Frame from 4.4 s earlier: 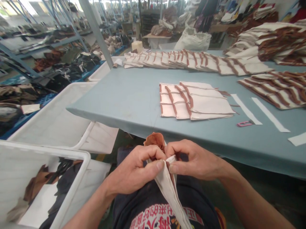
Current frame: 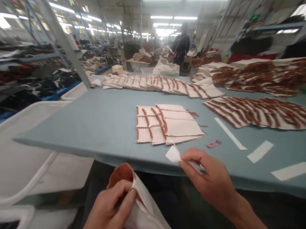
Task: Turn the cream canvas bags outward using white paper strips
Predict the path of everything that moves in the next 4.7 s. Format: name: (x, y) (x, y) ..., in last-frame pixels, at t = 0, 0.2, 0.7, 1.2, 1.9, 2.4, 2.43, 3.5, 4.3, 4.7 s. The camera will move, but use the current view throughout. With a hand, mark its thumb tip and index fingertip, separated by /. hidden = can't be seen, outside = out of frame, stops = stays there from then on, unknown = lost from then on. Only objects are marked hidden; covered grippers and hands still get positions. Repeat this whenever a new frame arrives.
cream canvas bag with brown lining: (141, 202) outside outside outside outside outside outside outside outside outside
white paper strip: (176, 156) (138, 197) outside outside (98, 226) outside outside outside outside outside
left hand: (137, 191)/(137, 205) (125, 197)/(127, 217) outside (107, 220)/outside (121, 219)/outside (111, 213)/outside (110, 213)/outside (112, 211)/outside (111, 212)/outside (118, 226)/outside
right hand: (182, 160)/(181, 163) (155, 188)/(155, 197) outside outside (118, 206)/(121, 210) (125, 215)/(136, 227) (124, 218)/outside (122, 218)/outside (120, 213)/(129, 226) (124, 214)/(130, 228)

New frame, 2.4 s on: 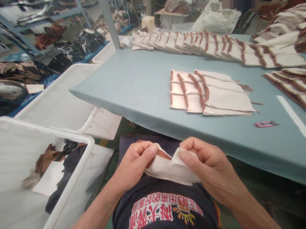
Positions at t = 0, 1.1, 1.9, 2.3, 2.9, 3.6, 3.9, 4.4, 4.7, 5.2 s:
cream canvas bag with brown lining: (167, 169) (162, 171) (162, 168) (160, 158) (163, 164) (147, 144) (166, 176) (165, 195) (162, 192) (163, 188)
white paper strip: (179, 156) (171, 158) (172, 155) (174, 156) (166, 159) (169, 165) (170, 167) (175, 187) (172, 183) (170, 181)
left hand: (161, 145)/(165, 163) (162, 145)/(150, 165) (160, 146)/(154, 162) (163, 157)/(164, 162) (158, 160)/(163, 168) (159, 158)/(165, 163) (156, 158)/(162, 164) (153, 166)/(162, 173) (150, 162)/(160, 165) (150, 159)/(162, 159)
right hand: (176, 150)/(182, 162) (168, 152)/(174, 161) (167, 149)/(173, 159) (169, 151)/(173, 161) (164, 157)/(171, 164) (167, 149)/(168, 153) (168, 143)/(164, 142) (162, 163)/(171, 165) (162, 161)/(176, 167) (166, 158)/(169, 165)

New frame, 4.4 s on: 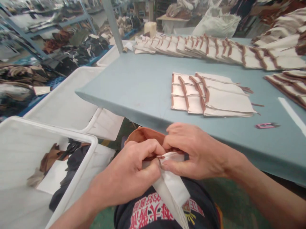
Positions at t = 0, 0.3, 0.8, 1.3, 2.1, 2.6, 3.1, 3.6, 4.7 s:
cream canvas bag with brown lining: (165, 188) (162, 185) (163, 182) (164, 184) (170, 195) (177, 199) (169, 194) (175, 200) (171, 185)
white paper strip: (175, 181) (171, 178) (170, 176) (174, 183) (185, 202) (192, 199) (180, 205) (169, 193) (178, 191)
left hand: (154, 162)/(162, 168) (151, 158)/(161, 161) (151, 156)/(162, 156) (161, 167)/(172, 159) (175, 171)/(164, 182) (187, 165)/(161, 179) (174, 173)/(161, 183) (168, 167)/(151, 174) (175, 165)/(159, 171)
right hand: (162, 159)/(171, 161) (162, 157)/(175, 163) (167, 155)/(169, 161) (173, 159)/(172, 167) (177, 173)/(187, 185) (180, 170)/(187, 181) (187, 163)/(186, 185) (178, 170)/(186, 184) (182, 167)/(190, 180)

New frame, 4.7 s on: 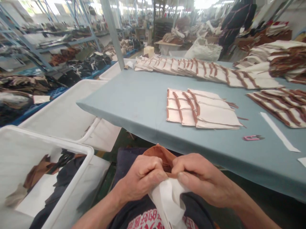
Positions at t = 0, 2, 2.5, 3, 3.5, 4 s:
cream canvas bag with brown lining: (165, 194) hidden (60, 117) hidden hidden hidden
white paper strip: (171, 200) hidden (52, 99) hidden hidden hidden
cream canvas bag with brown lining: (173, 107) (173, 107) (173, 107) (173, 107) (174, 104) (141, 103)
stack of cream canvas bags: (208, 110) (208, 110) (208, 110) (208, 110) (209, 105) (179, 105)

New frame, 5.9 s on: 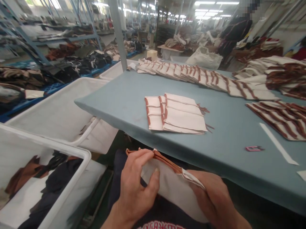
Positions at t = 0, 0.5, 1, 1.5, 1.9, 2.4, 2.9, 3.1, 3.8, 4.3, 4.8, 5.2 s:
cream canvas bag with brown lining: (172, 186) (174, 184) (182, 189) (185, 204) (175, 191) (165, 184) (160, 175) (159, 177) (156, 173) (159, 193) (156, 201) (155, 207)
left hand: (153, 167)/(156, 157) (165, 174)/(166, 182) (172, 183)/(176, 193) (178, 180)/(172, 191) (172, 178)/(172, 188) (166, 177)/(168, 191) (164, 184)/(166, 189) (158, 185)/(163, 189) (156, 167)/(154, 181) (156, 170)/(154, 183) (146, 170)/(150, 181) (147, 171)/(147, 178)
right hand: (192, 181)/(179, 178) (181, 182)/(174, 182) (172, 177)/(178, 181) (173, 176)/(177, 180) (173, 175)/(174, 180) (171, 182)/(172, 185) (164, 182)/(169, 183) (159, 183)/(165, 185) (157, 176)/(159, 177) (154, 188)/(157, 158) (147, 187)/(159, 182) (138, 194)/(158, 186)

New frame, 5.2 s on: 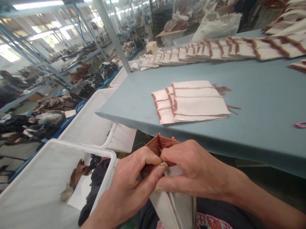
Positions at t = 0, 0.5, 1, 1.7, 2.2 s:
cream canvas bag with brown lining: (171, 197) (177, 198) (172, 196) (166, 205) (167, 212)
left hand: (158, 164)/(157, 171) (162, 171)/(172, 172) (157, 171)/(171, 171) (165, 168)/(157, 183) (169, 192)/(165, 191)
right hand: (151, 185)/(170, 178) (176, 160)/(188, 170) (165, 164)/(180, 176) (167, 185)/(180, 187) (176, 195)/(191, 192)

